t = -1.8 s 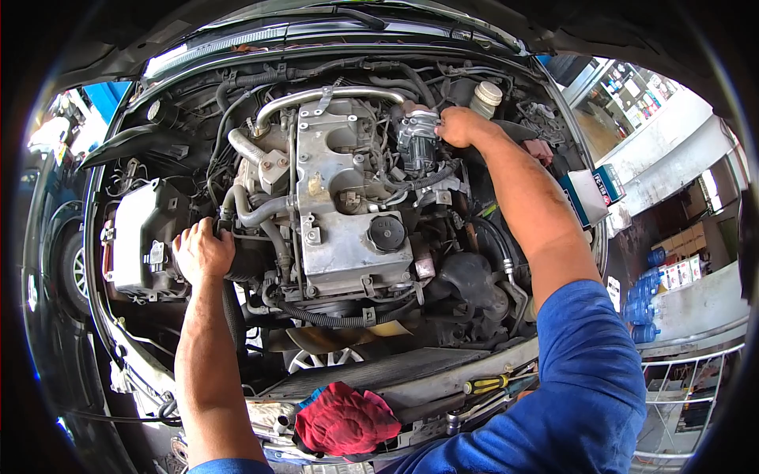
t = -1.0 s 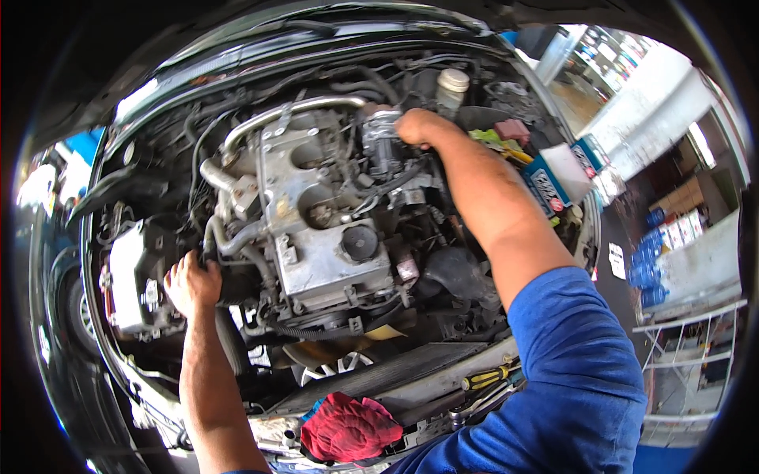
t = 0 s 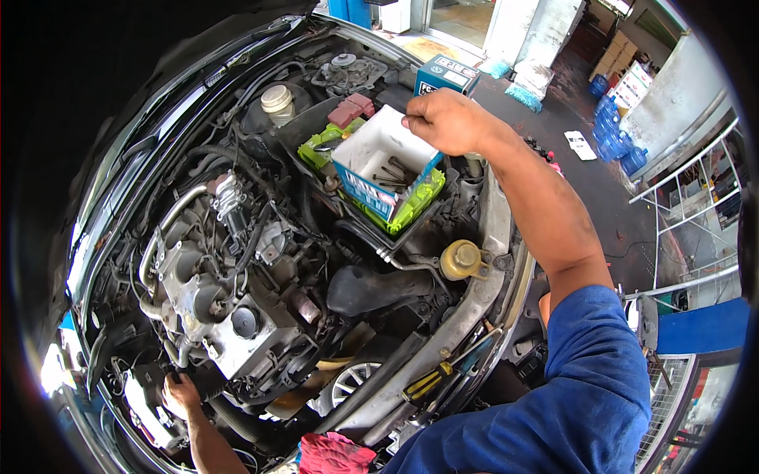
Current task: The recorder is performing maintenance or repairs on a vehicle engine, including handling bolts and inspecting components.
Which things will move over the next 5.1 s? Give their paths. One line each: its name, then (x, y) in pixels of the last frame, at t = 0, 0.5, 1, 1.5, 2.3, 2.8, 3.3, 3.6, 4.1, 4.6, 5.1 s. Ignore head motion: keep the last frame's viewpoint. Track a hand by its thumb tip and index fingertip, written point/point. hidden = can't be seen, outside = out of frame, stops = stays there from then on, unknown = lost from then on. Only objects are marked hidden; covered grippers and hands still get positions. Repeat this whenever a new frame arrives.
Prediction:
open teal and white cardboard filter box: (387, 166) (396, 170) (382, 163) (366, 171) (369, 171) (374, 168) (371, 170) (377, 173) stops
long steel bolt: hidden hidden hidden hidden hidden hidden hidden (396, 102) (224, 168) (222, 183) (221, 194)
right hand: (406, 123)/(420, 123) (420, 142)/(433, 141) (418, 111)/(415, 103) (378, 168)/(377, 163) (384, 160)/(383, 155) (396, 158)/(396, 153) (402, 149)/(392, 141) (410, 81)/(401, 77) (225, 171)/(223, 160) (226, 181)/(225, 172) (220, 196)/(221, 180)

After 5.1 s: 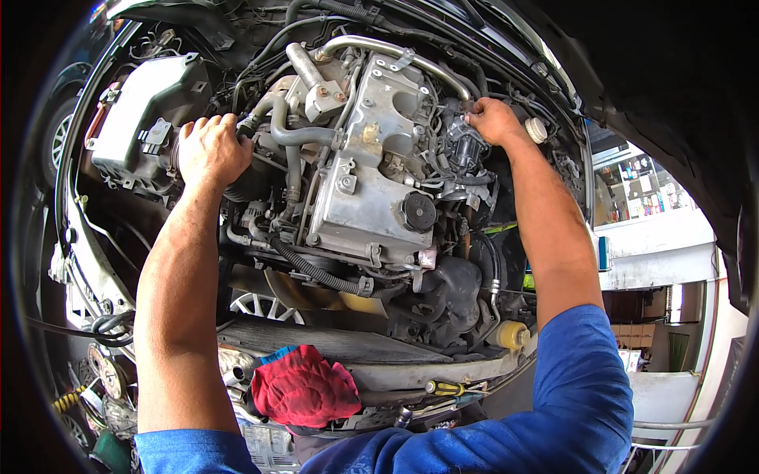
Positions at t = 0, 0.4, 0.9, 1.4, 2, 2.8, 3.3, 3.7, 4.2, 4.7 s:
red rag with dark and yellow patches: (305, 386) (305, 386) (305, 386) (305, 386) (305, 386) (305, 386) (305, 381) (302, 371) (260, 411) (253, 447)
left hand: (242, 138)/(229, 125) (243, 136)/(229, 124) (241, 137)/(227, 126) (250, 135)/(235, 124) (246, 135)/(230, 125) (246, 134)/(226, 118) (349, 395)/(332, 367) (344, 387)/(338, 373) (205, 413)/(224, 369) (233, 429)/(260, 446)
right hand: (468, 118)/(476, 112) (462, 120)/(476, 122) (460, 118)/(474, 120) (466, 117)/(481, 119) (460, 117)/(475, 118) (499, 356)/(503, 327) (445, 396)/(445, 379) (434, 419)/(435, 402) (427, 442)/(423, 422) (411, 445)/(407, 425)

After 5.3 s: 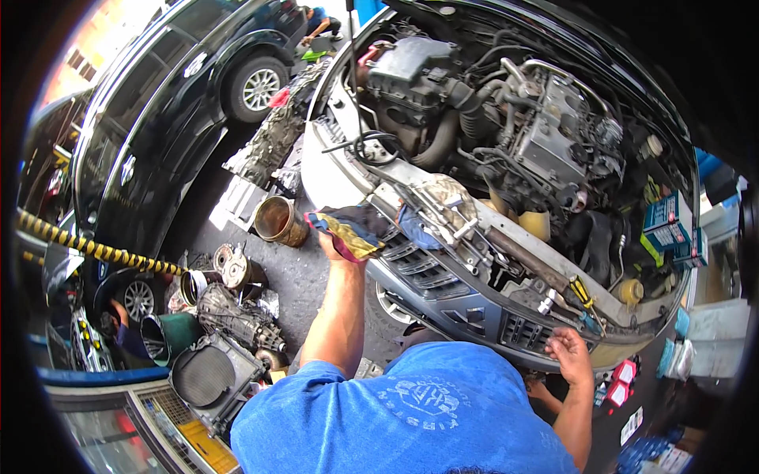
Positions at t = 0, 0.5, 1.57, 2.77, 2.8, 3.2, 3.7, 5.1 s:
red rag with dark and yellow patches: (350, 231) (299, 103) (356, 128) stops
left hand: (319, 213)/(343, 207) (313, 98)/(284, 98) (373, 315)/(364, 321) (357, 294)/(352, 291) (355, 284)/(349, 281) (361, 257)/(353, 256) (365, 268)/(356, 263) (379, 296)/(370, 291)
right hand: (553, 341)/(553, 332) (568, 352)/(575, 337) (547, 344)/(550, 332) (499, 364)/(505, 353) (495, 368)/(501, 358) (452, 416)/(448, 423) (463, 417)/(458, 421) (534, 404)/(530, 406)

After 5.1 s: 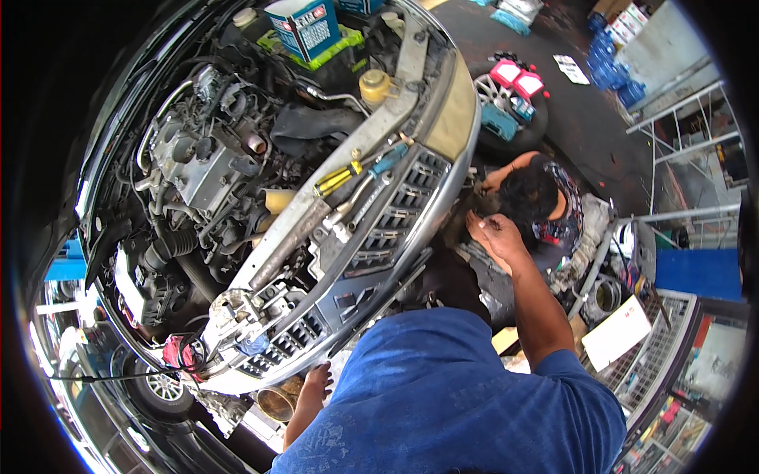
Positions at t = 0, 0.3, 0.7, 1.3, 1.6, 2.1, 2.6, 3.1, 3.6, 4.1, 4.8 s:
open teal and white cardboard filter box: (304, 26) (304, 26) (304, 26) (304, 26) (304, 26) (304, 26) (304, 26) (304, 26) (290, 25) (331, 75) (337, 211)
left hand: (330, 361)/(328, 363) (345, 360)/(343, 365) (381, 345)/(379, 350) (242, 226)/(245, 227) (189, 119)/(188, 132) (194, 97)/(188, 111) (188, 106)/(181, 121) (294, 65)/(239, 36) (305, 44)/(259, 37) (357, 109)/(310, 78) (366, 243)/(263, 232)
right hand: (480, 222)/(484, 224) (437, 123)/(442, 114) (370, 72)/(374, 55) (367, 78)/(371, 61) (371, 78)/(377, 61) (379, 78)/(383, 61) (374, 81)/(376, 62) (369, 83)/(373, 62) (366, 83)/(370, 63) (366, 81)/(369, 62) (376, 87)/(365, 69)

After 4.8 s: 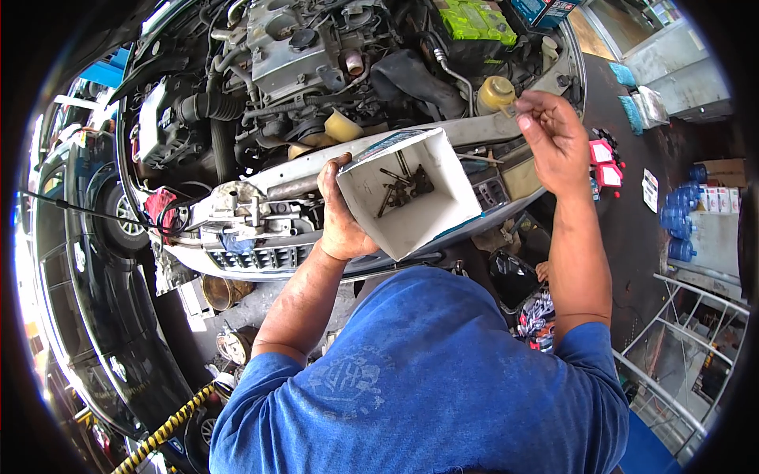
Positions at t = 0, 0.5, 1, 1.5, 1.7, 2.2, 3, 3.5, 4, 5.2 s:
open teal and white cardboard filter box: (408, 192) (353, 211) (368, 225) (374, 227) (376, 226) (326, 229) (303, 255) (326, 245) (324, 239) (345, 226)
left hand: (408, 230)/(332, 165) (367, 247)/(308, 184) (377, 251)/(319, 188) (377, 249)/(338, 188) (375, 249)/(339, 186) (332, 256)/(329, 197) (246, 242)/(280, 199) (268, 222)/(324, 202) (274, 227)/(330, 210) (294, 224)/(344, 203)
right hand: (521, 119)/(524, 96) (350, 227)/(351, 216) (351, 220)/(352, 203) (363, 231)/(360, 216) (360, 228)/(361, 213) (351, 229)/(329, 216) (319, 226)/(336, 219) (294, 214)/(286, 208) (334, 269)/(330, 260) (308, 253)/(307, 244)

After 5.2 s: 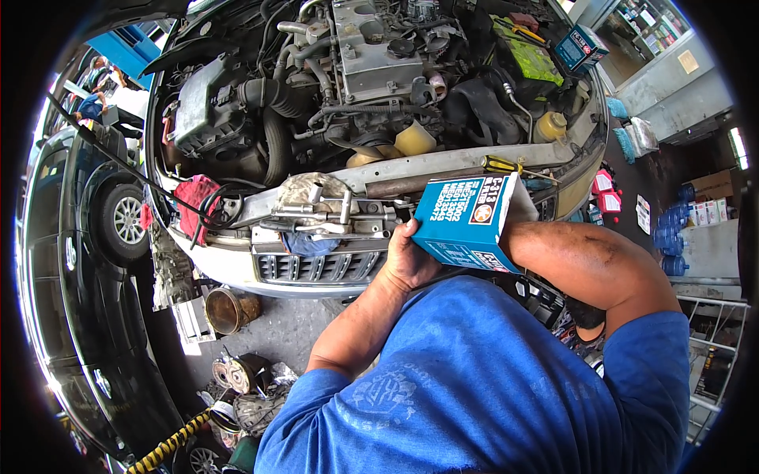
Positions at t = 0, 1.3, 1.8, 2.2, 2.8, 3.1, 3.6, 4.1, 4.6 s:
open teal and white cardboard filter box: (472, 222) (429, 210) (387, 241) (415, 242) (432, 227) (450, 232) (465, 231) (423, 222) (421, 204)
dark steel bolt: hidden hidden (534, 176) (526, 177) hidden hidden hidden (523, 224) hidden
left hand: (412, 219)/(450, 206) (363, 221)/(410, 197) (342, 228)/(391, 199) (352, 237)/(394, 211) (372, 235)/(423, 215) (388, 232)/(434, 215) (406, 229)/(450, 214) (354, 230)/(402, 202) (366, 223)/(407, 191)
right hand: (428, 249)/(416, 243) (479, 210)/(484, 213) (533, 183)/(527, 178) (538, 137)/(513, 162) (422, 249)/(406, 235) (428, 255)/(412, 240) (444, 254)/(429, 240) (539, 214)/(519, 228) (473, 224)/(472, 220)

